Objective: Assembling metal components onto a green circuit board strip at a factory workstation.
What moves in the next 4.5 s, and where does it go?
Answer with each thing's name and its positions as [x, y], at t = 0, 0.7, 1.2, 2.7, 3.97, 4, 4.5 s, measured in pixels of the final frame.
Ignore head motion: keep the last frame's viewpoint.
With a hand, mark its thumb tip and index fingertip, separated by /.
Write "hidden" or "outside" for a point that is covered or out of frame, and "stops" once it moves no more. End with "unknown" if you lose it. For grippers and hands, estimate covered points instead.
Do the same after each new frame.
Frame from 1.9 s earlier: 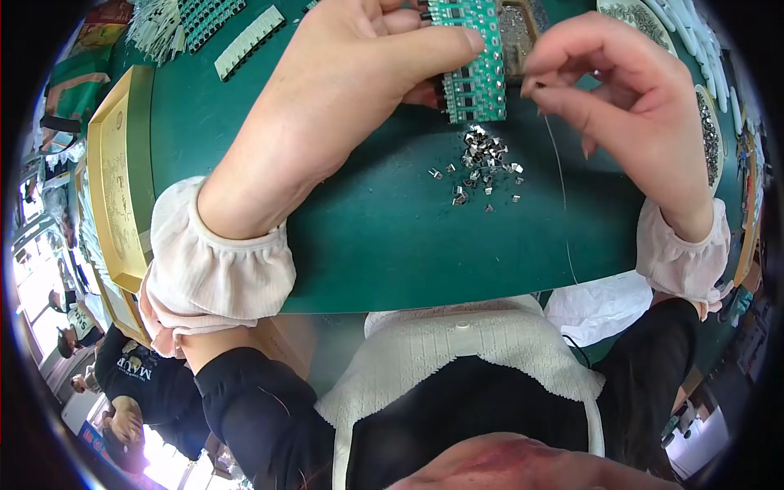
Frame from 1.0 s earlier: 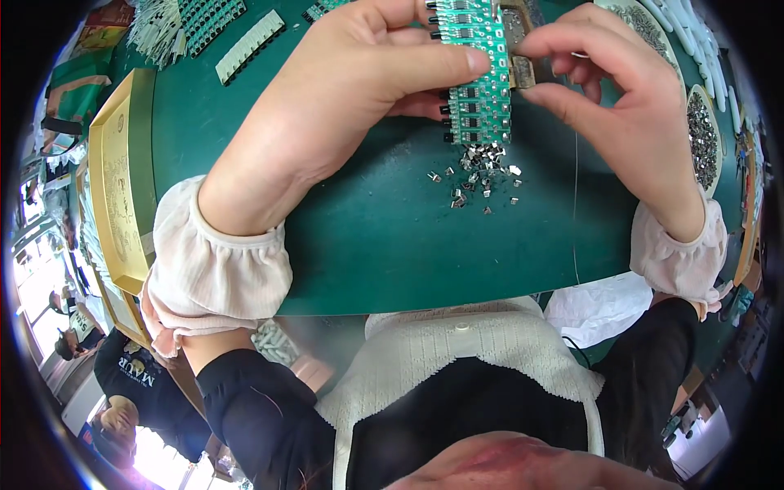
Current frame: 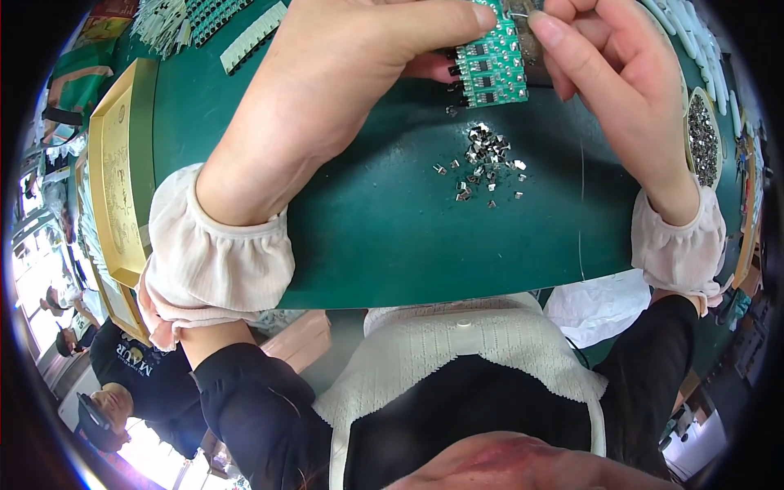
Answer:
green circuit board strip: [485, 39] [493, 42] [477, 42] [480, 76] [482, 39] [481, 36] [485, 44]
thin solder wire: [582, 165] [591, 176] [573, 208] [579, 169] [589, 162] [588, 161] [600, 178]
left hand: [478, 13]/outside [492, 9]/outside outside [470, 44]/[466, 29] outside outside outside
right hand: [529, 27]/[545, 24] [547, 41]/[560, 37] [529, 159]/[521, 139] [532, 85]/[528, 51] [531, 30]/[549, 24] [529, 26]/[547, 20] [555, 70]/[557, 55]

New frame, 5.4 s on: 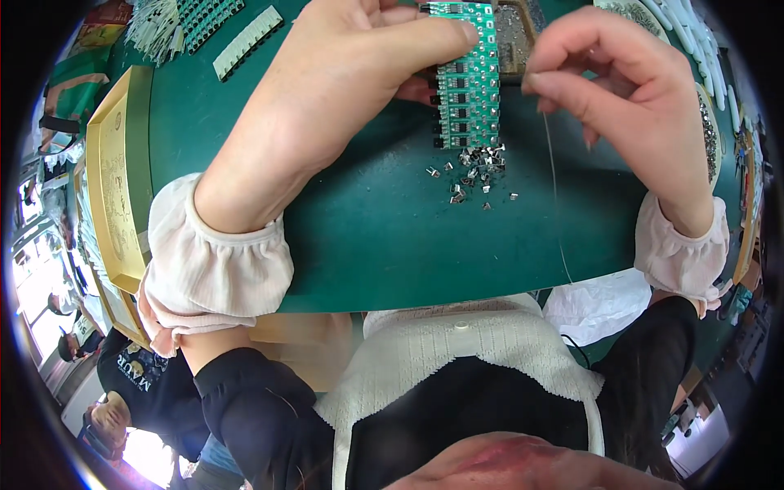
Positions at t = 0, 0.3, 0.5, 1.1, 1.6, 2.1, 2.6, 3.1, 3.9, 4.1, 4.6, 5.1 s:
green circuit board strip: [467, 73] [474, 85] [467, 88] [471, 91] [476, 95] [464, 67] [474, 53] [467, 59] [445, 79] [453, 94] [464, 96] [455, 89]
thin solder wire: [554, 171] [546, 166] [539, 164] [565, 176] [568, 179] [579, 174] [576, 165] [585, 180] [538, 176] [534, 164] [545, 169] [553, 167]
left hand: [466, 34]/[445, 11] [464, 49]/[460, 31] [457, 50]/[450, 34] [449, 47]/[445, 34] [466, 54]/[440, 30] [450, 26]/[414, 0] outside outside [440, 39]/[407, 17] [453, 59]/[428, 32] [450, 56]/[430, 33] [431, 49]/[412, 28]
right hand: [555, 87]/[542, 69] [523, 70]/[525, 52] [524, 77]/[523, 53] [529, 75]/[520, 46] [530, 85]/[529, 49] [523, 79]/[529, 54] [527, 30]/[543, 21] [536, 122]/[536, 96] [528, 110]/[517, 96] [510, 70]/[513, 55] [501, 57]/[502, 49] [507, 95]/[506, 52]

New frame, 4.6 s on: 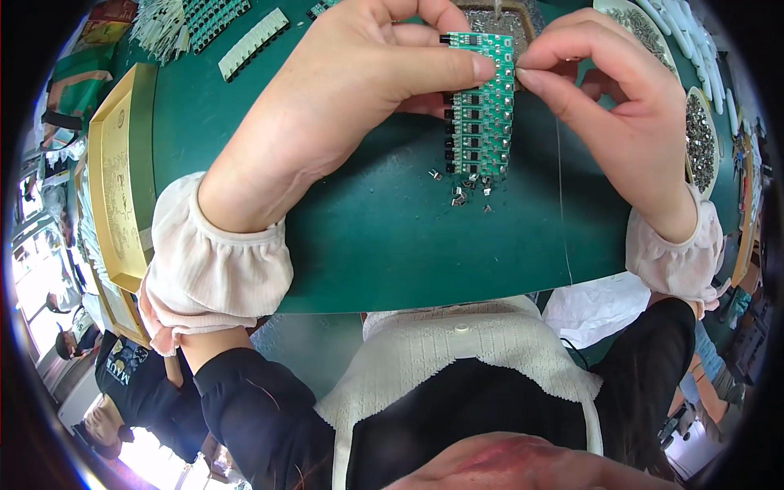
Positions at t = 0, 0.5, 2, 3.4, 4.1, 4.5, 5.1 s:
green circuit board strip: [481, 103] [474, 96] [480, 71] [464, 75] [454, 81] [455, 83] [472, 109]
thin solder wire: [560, 178] [565, 175] [564, 165] [560, 217] [552, 200] [554, 207] [551, 164]
left hand: [471, 63]/[450, 39] [453, 56]/[433, 34] [464, 20]/outside [459, 32]/[413, 2] [453, 36]/[439, 20] [447, 32]/[437, 26] [456, 51]/[440, 46]
right hand: [520, 67]/[523, 60] [523, 104]/[524, 62] [533, 22]/[557, 22] [525, 144]/[513, 122] [532, 143]/[518, 125] [521, 138]/[512, 123] [533, 62]/[529, 46]

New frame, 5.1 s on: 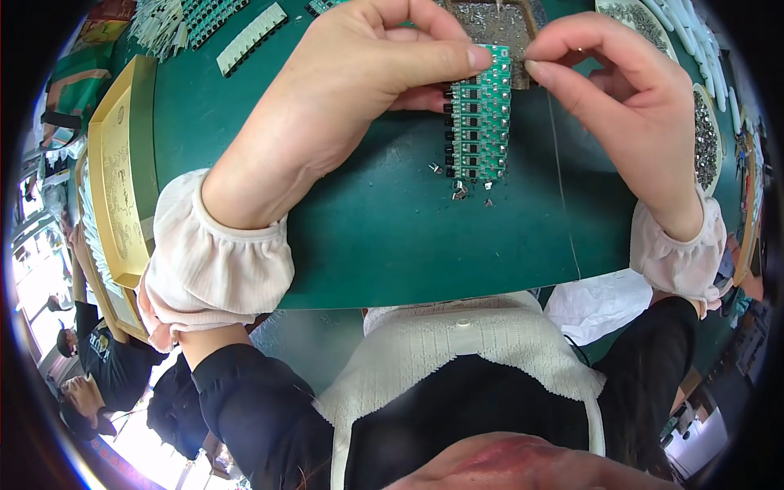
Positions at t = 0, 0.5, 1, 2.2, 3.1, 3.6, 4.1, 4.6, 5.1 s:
green circuit board strip: [480, 111] [489, 114] [487, 103] [482, 122] [493, 81] [485, 75] [479, 81] [486, 152] [514, 194]
thin solder wire: [559, 169] [568, 167] [561, 165] [571, 180] [574, 164] [562, 164] [569, 168] [576, 189] [583, 247]
small tan rectangular jig block: [519, 75] [527, 73] hidden [519, 63] hidden hidden hidden [508, 89] [538, 181]
left hand: [465, 52]/[449, 46] [464, 40]/[441, 41] [463, 26]/[442, 32] [467, 60]/[442, 31] [473, 10]/outside [467, 2]/outside [460, 12]/outside [480, 97]/[464, 55] [489, 205]/[522, 176]
right hand: [543, 65]/[539, 49] [521, 76]/[529, 62] [519, 70]/[528, 62] [515, 104]/[518, 60] [533, 39]/[542, 35] [516, 19]/[541, 21] [526, 21]/[550, 30] [540, 114]/[546, 96] [556, 204]/[565, 184]

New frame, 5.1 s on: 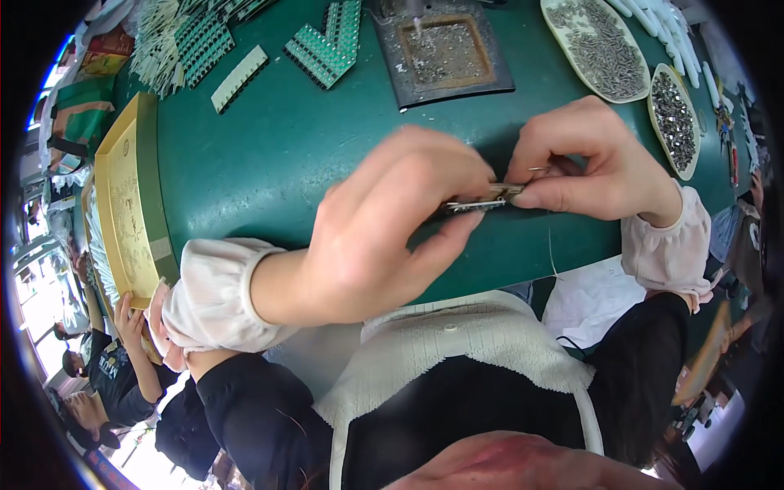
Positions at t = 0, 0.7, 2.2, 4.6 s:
green circuit board strip: [475, 205] [457, 267] [461, 216] [399, 57]
thin solder wire: [550, 245] [630, 179] [553, 251] [573, 172]
left hand: [457, 217]/[476, 188] [418, 266]/[430, 246] [433, 195]/[442, 158] [406, 60]/[423, 63]
right hand: [519, 209]/[527, 189] [591, 27]/[592, 20] [476, 144]/[483, 136] [511, 48]/[525, 52]

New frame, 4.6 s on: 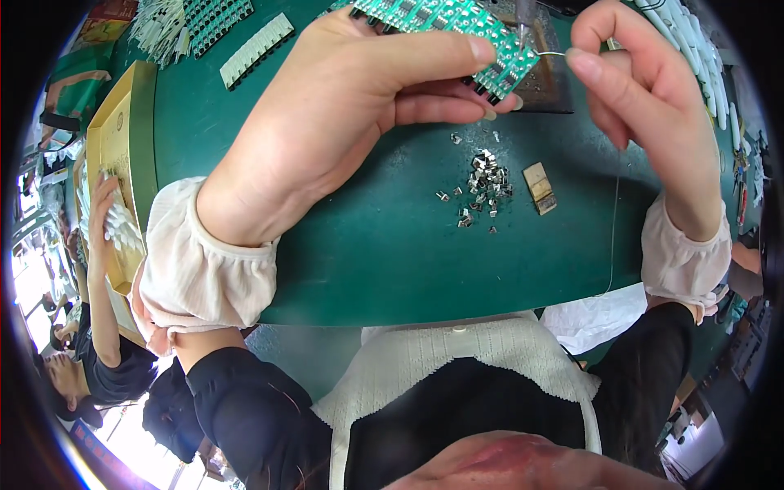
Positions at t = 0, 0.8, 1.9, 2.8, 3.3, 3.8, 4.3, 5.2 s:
green circuit board strip: [447, 29] [481, 199] [508, 228] [454, 24] [483, 49] [492, 162] [453, 166] [472, 232]
thin solder wire: [616, 196] [663, 195] [596, 230] [605, 186] [626, 207] [658, 213] [637, 201] [639, 203]
left hand: [458, 34]/[471, 42] [472, 228]/[488, 204] [485, 201]/[517, 168] [433, 18]/[458, 14] [497, 59]/[504, 51] [505, 195]/[507, 179] [460, 175]/[466, 163] [453, 235]/[487, 222]
right hand: [574, 47]/[587, 56] [652, 50]/[657, 52] [574, 122]/[572, 100] [584, 66]/[595, 61] [630, 56]/[635, 60] [653, 72]/[657, 70] [632, 40]/[634, 41] [636, 37]/[633, 33]

